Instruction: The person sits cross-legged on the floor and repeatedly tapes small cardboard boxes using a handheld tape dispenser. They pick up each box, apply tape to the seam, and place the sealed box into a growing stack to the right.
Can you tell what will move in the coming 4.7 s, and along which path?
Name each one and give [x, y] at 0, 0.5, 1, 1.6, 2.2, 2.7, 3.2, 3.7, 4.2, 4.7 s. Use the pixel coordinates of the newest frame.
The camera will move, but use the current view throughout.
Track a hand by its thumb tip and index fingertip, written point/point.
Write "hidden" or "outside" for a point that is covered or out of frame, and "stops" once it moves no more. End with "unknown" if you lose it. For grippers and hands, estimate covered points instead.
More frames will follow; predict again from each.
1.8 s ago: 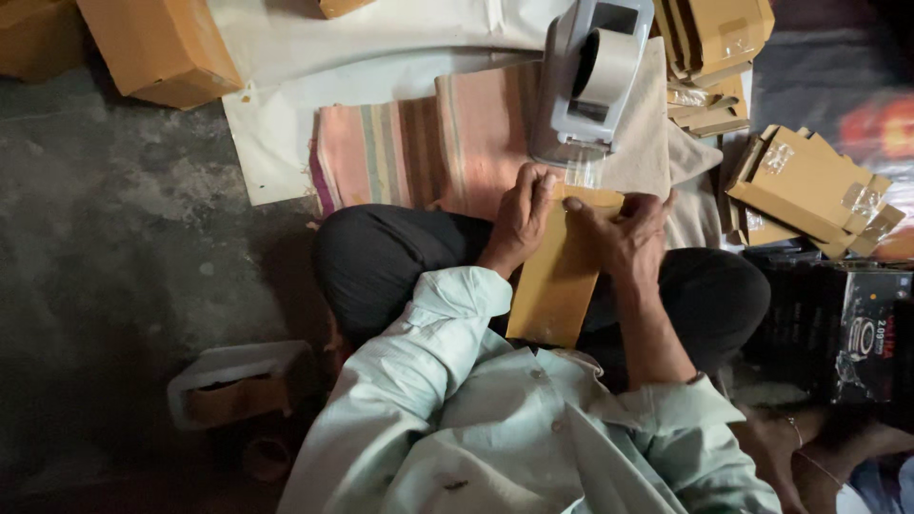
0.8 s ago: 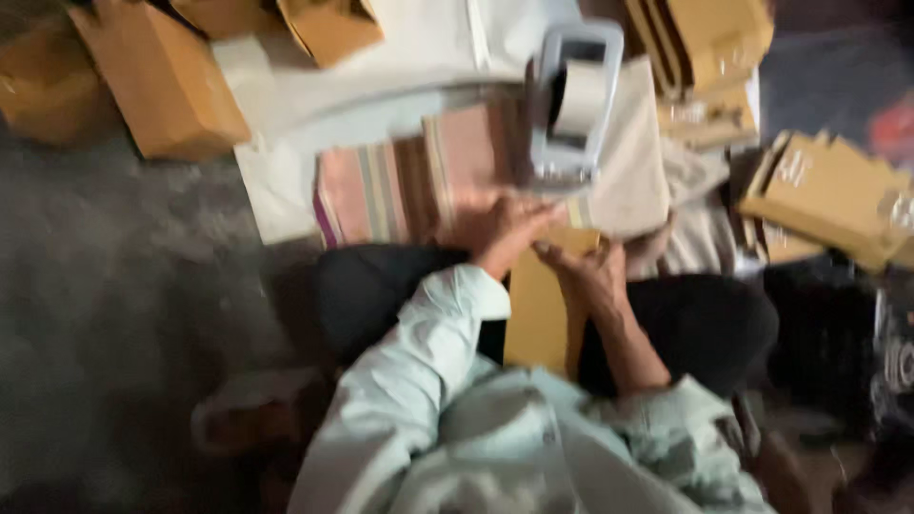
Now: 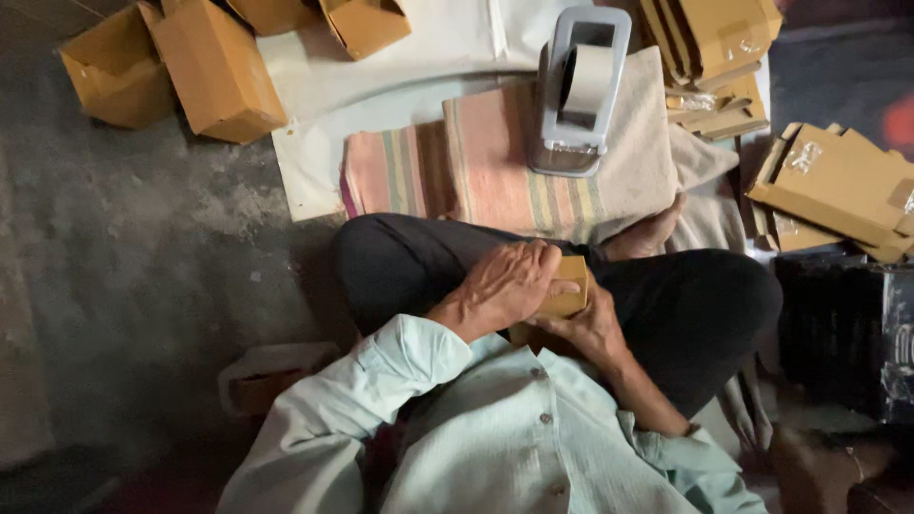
small brown cardboard box: [554, 297] [549, 305] [544, 276] [903, 72] [903, 72] [903, 72] hidden hidden hidden hidden
small brown cardboard box: [728, 29] [728, 29] [728, 29] [728, 29] [681, 6] [681, 20] [515, 254] [529, 285] [537, 288] [542, 286]
left hand: [579, 288]/[544, 265] [575, 273]/[545, 255] [534, 224]/[512, 189] [507, 229]/[495, 231] [501, 227]/[492, 229] [502, 230]/[496, 228] [499, 218]/[499, 202] [512, 239]/[497, 201] [511, 234]/[511, 216] [517, 220]/[524, 213]
right hand: [539, 317]/[554, 281] [538, 319]/[550, 293] [562, 308]/[575, 287] [692, 141]/[685, 148] [656, 86]/[730, 15] [693, 105]/[741, 62] [543, 300]/[592, 247] [549, 260]/[579, 209] [561, 237]/[570, 217] [580, 233]/[585, 210]

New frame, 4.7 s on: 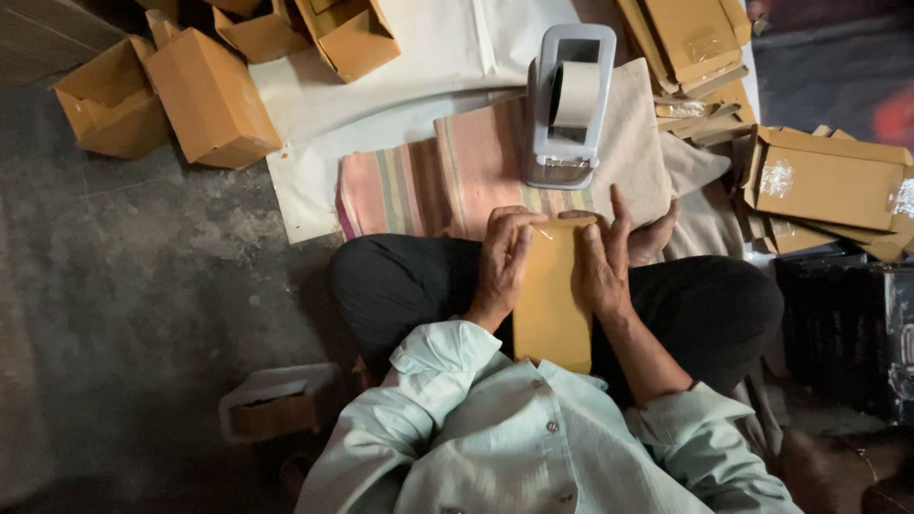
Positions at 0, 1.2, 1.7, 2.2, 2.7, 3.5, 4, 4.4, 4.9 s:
small brown cardboard box: [553, 293] [554, 279] [559, 273] [547, 281] [543, 272] [544, 269] [541, 274] [541, 281] [533, 320]
left hand: [524, 225]/[531, 217] [552, 213]/[551, 193] [549, 207]/[547, 199] [543, 207]/[546, 192] [536, 206]/[539, 191] [538, 200]/[540, 197] [569, 187]/[568, 197] [555, 189]/[554, 199] [524, 272]/[519, 231]
right hand: [591, 233]/[595, 209] [588, 162]/[595, 155] [574, 160]/[583, 167] [575, 216]/[605, 206] [566, 213]/[596, 218] [557, 217]/[576, 211] [556, 220]/[567, 212] [550, 228]/[565, 215] [523, 305]/[553, 274]

